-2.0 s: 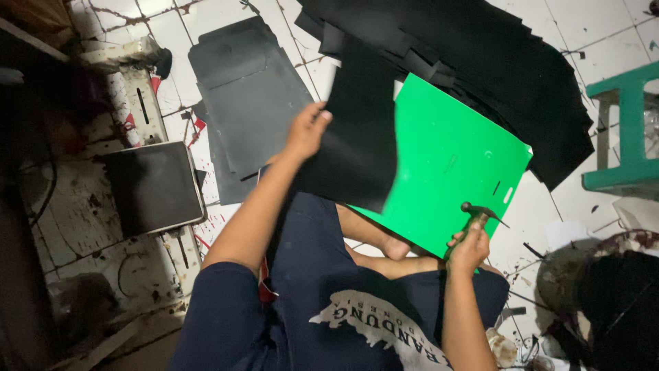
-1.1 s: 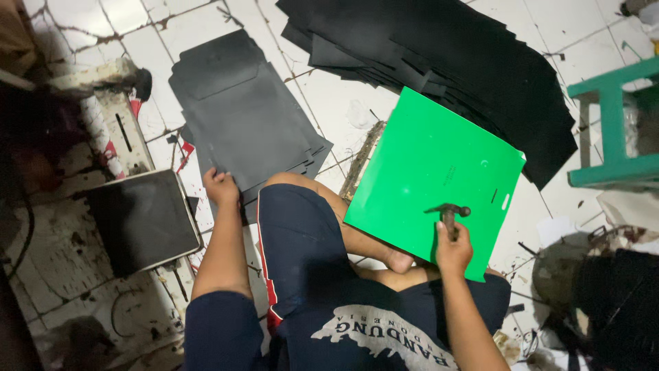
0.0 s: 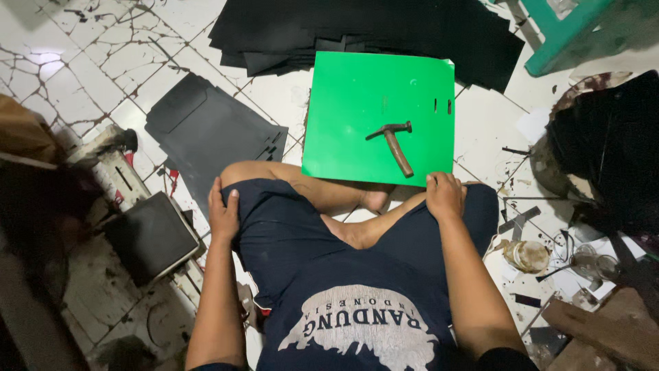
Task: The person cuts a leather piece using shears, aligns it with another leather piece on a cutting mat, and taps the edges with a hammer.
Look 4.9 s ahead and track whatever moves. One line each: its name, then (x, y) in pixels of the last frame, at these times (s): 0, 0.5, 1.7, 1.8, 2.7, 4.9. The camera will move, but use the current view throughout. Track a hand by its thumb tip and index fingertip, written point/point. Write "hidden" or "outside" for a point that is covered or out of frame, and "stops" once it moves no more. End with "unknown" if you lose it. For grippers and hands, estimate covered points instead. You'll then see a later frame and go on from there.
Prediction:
left hand: (238, 192)/(219, 176) (168, 204)/(205, 196) (240, 207)/(222, 200) (254, 204)/(231, 200) (242, 215)/(225, 215) (281, 99)/(263, 57)
right hand: (429, 180)/(432, 179) (440, 180)/(438, 180) (451, 168)/(455, 169) (451, 166)/(455, 168) (472, 142)/(458, 151) (454, 150)/(457, 162)

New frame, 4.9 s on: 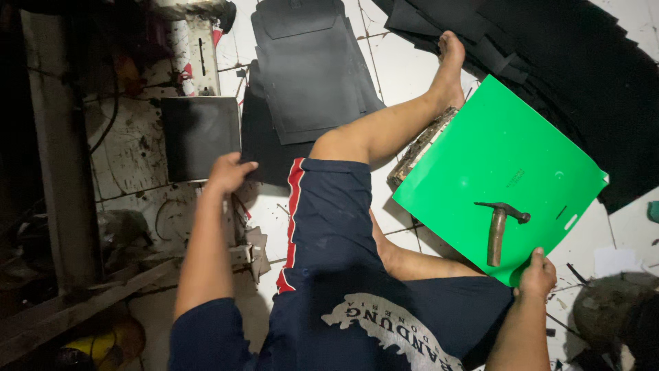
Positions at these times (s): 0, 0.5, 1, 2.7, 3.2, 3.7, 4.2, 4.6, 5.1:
green cutting mat: (500, 178) (504, 179) (501, 182) (500, 187) (498, 190) (487, 187) (501, 191) (492, 196) (481, 195)
black leather piece: (264, 144) (254, 99) (308, 47) (303, 33) stops
left hand: (433, 102)/(449, 43) (441, 99)/(450, 42) (436, 108)/(452, 43) (455, 108)/(450, 37) (452, 29)/(439, 44) (429, 31)/(429, 55) (438, 195)/(418, 154) (440, 179)/(414, 166) (415, 186)/(392, 173)
right hand: (543, 250)/(534, 258) (545, 251)/(534, 263) (542, 250)/(532, 261) (540, 252)/(531, 265) (539, 252)/(528, 268) (525, 245)/(534, 256) (549, 254)/(538, 254) (528, 257)/(521, 258) (520, 255)/(512, 257)

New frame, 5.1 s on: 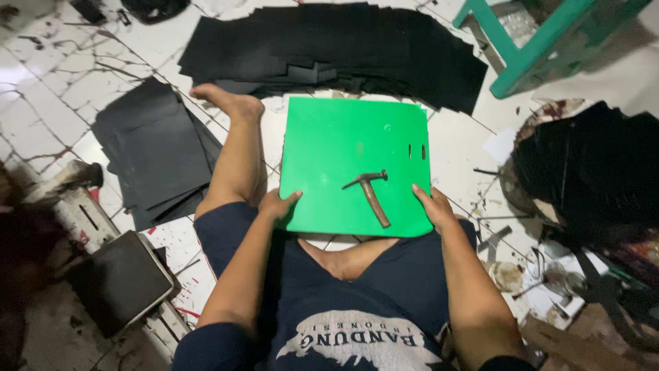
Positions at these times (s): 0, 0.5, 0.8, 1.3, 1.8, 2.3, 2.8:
left hand: (304, 196)/(288, 199) (260, 184)/(223, 164) (265, 175)/(232, 153) stops
right hand: (407, 188)/(414, 194) (425, 133)/(432, 144) (370, 83)/(375, 67) (338, 69)/(343, 44) (361, 95)/(364, 51) (374, 63)/(373, 45) (395, 70)/(397, 52)

